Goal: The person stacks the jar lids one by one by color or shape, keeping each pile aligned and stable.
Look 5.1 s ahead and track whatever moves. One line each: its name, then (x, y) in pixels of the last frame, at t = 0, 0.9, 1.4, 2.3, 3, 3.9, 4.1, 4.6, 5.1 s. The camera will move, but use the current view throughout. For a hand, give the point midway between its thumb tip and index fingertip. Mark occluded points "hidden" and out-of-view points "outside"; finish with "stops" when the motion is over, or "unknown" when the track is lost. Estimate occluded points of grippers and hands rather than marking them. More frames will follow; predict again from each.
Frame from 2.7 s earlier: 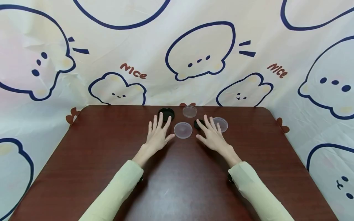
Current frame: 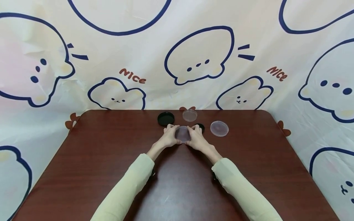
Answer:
frosted round plastic lid: (183, 134) (183, 134) (180, 136) (180, 144) (174, 149) stops
left hand: (177, 134) (177, 134) (175, 135) (173, 144) (167, 149) stops
right hand: (182, 134) (182, 135) (182, 136) (183, 142) (176, 148) stops

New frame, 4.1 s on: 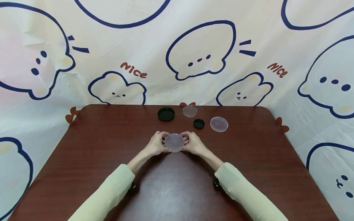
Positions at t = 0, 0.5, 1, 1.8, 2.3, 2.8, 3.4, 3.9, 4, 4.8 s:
left hand: (166, 143) (167, 143) (166, 143) (166, 141) (165, 139) (165, 134) (178, 129) (194, 125) (196, 124) (211, 124)
right hand: (177, 142) (177, 143) (177, 142) (178, 142) (181, 141) (188, 137) (201, 136) (214, 132) (217, 130) (223, 123)

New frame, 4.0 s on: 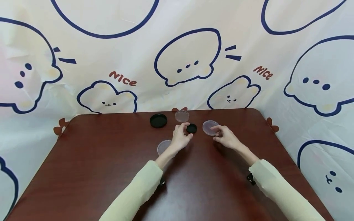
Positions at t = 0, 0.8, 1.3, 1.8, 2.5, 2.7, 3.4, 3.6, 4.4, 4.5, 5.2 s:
frosted round plastic lid: (211, 128) (211, 127) (212, 127) (214, 127) (214, 129) (214, 130) (214, 131) (213, 132) (207, 134) (206, 135) (197, 136)
left hand: (188, 129) (203, 128) (207, 127) (207, 126) (207, 131) (208, 131) (207, 130) (206, 131) (200, 134) (199, 135) (190, 137)
right hand: (209, 134) (215, 127) (212, 126) (213, 127) (214, 129) (214, 129) (213, 131) (213, 131) (208, 135) (206, 135) (198, 137)

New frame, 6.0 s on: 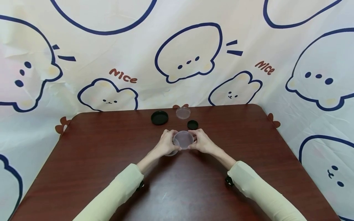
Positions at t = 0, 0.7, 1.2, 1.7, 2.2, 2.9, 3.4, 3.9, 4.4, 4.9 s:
frosted round plastic lid: (183, 140) (172, 143) stops
left hand: (176, 141) (164, 144) (162, 146) (161, 146) (162, 146) (162, 146) (162, 144) (160, 138) (164, 131) (170, 123)
right hand: (185, 139) (174, 142) (171, 144) (171, 145) (171, 144) (172, 144) (173, 144) (171, 142) (173, 136) (179, 123)

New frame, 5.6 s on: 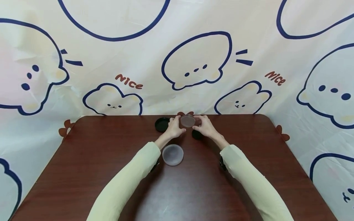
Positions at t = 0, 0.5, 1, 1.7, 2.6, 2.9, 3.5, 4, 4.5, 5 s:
clear round plastic lid: (188, 121) (188, 120) (188, 120) (188, 120) (188, 121) (188, 123) (187, 126) (186, 132) (182, 140) (177, 146)
left hand: (180, 123) (181, 119) (184, 120) (184, 121) (183, 121) (182, 123) (182, 126) (179, 132) (175, 140) (171, 145)
right hand: (190, 122) (188, 119) (188, 119) (188, 119) (187, 120) (187, 122) (187, 126) (186, 131) (182, 139) (179, 145)

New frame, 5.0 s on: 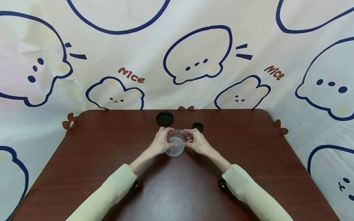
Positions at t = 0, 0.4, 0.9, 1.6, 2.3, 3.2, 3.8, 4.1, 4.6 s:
clear round plastic lid: (178, 138) (175, 142) (174, 144) stops
left hand: (172, 138) (170, 141) (168, 145) (168, 145) (167, 145) (168, 146) (168, 145) (168, 144) (163, 137)
right hand: (180, 137) (178, 141) (176, 144) (176, 144) (175, 144) (175, 144) (174, 144) (174, 144) (174, 138)

